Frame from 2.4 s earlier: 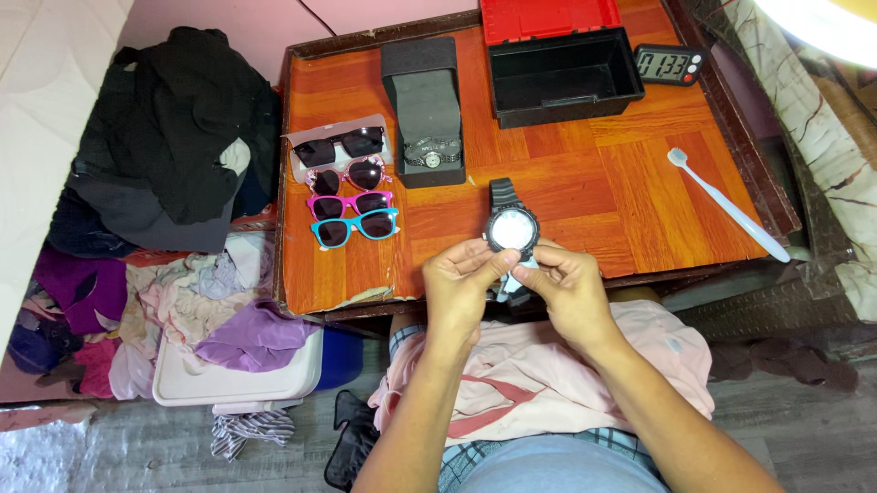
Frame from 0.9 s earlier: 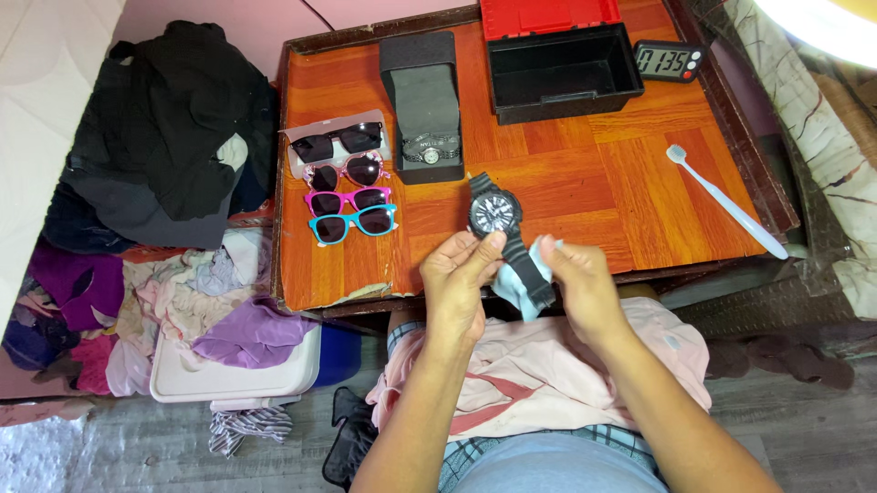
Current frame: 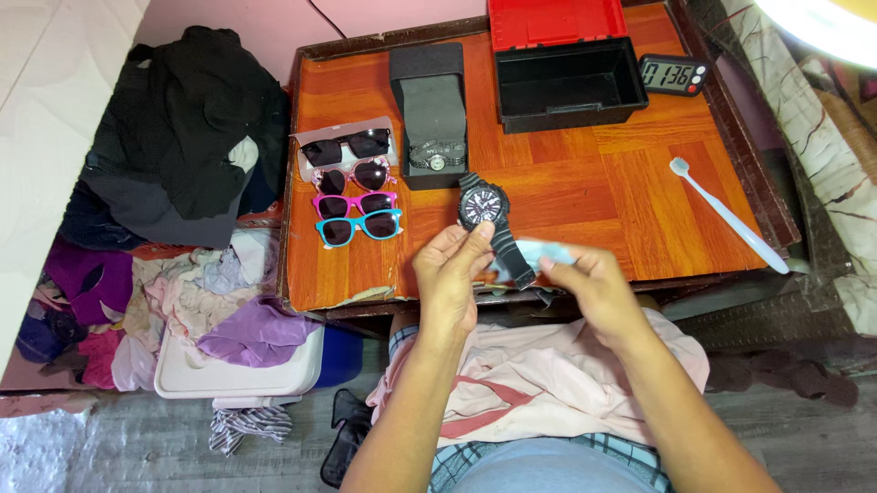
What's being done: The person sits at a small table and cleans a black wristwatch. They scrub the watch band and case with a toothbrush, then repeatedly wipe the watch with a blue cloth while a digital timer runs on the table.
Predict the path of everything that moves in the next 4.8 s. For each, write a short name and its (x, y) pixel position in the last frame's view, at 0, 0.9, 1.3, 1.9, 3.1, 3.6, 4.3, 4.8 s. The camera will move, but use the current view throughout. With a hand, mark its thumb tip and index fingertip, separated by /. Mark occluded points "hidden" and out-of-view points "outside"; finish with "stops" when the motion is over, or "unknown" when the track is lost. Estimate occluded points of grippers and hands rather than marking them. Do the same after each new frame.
black wristwatch: (482, 205) (502, 193) (496, 197) (507, 207) (530, 221) (494, 232) (494, 262) (489, 265)
light blue cloth: (540, 256) (534, 255) (521, 266) (537, 240) (557, 233) (515, 244) (510, 264) (506, 266)
left hand: (484, 229)/(482, 232) (506, 219)/(502, 219) (501, 219)/(497, 222) (511, 235)/(504, 230) (523, 243)/(510, 210) (485, 230)/(500, 211) (461, 226)/(514, 234) (452, 231)/(507, 240)
right hand: (543, 262)/(528, 259) (564, 229)/(534, 240) (533, 259)/(518, 256) (522, 249)/(517, 240) (541, 246)/(550, 225) (527, 271)/(511, 241) (517, 289)/(503, 266) (535, 284)/(500, 265)

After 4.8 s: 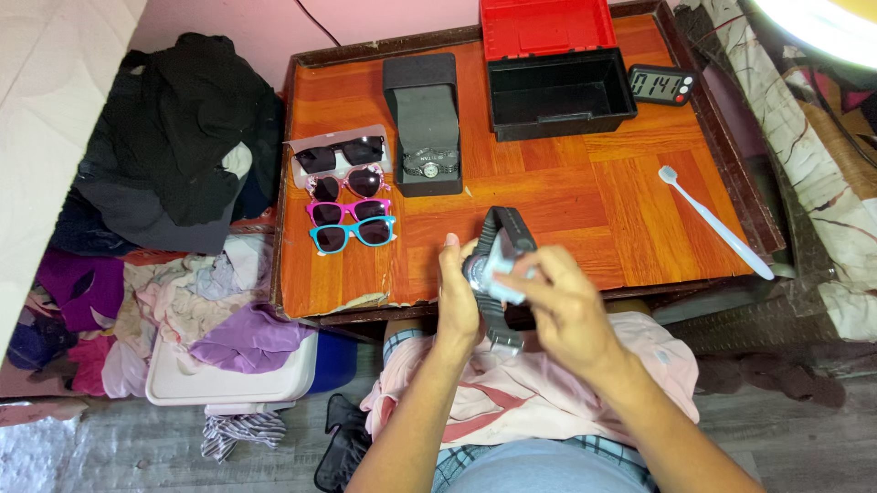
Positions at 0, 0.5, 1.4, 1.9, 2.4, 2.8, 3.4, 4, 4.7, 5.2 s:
black wristwatch: (484, 271) (490, 274) (479, 273) (488, 279) (504, 278) (485, 273) (487, 263) (513, 232) (514, 252) (502, 240)
light blue cloth: (502, 273) (505, 261) (511, 289) (502, 280) (523, 232) (496, 281) (518, 302) (539, 293) (533, 227) (520, 226)
left hand: (446, 238)/(502, 247) (446, 239)/(501, 241) (438, 230)/(503, 239) (449, 234)/(507, 244) (481, 237)/(510, 224) (461, 234)/(495, 233) (464, 226)/(507, 229) (501, 247)/(498, 217) (507, 254)/(510, 234) (496, 249)/(501, 232)
right hand: (529, 290)/(495, 272) (529, 276)/(501, 257) (537, 302)/(508, 296) (537, 303)/(500, 287) (549, 247)/(522, 226) (510, 309)/(493, 285) (522, 282)/(510, 277) (551, 257)/(529, 264) (528, 248)/(520, 227) (511, 273)/(506, 245)

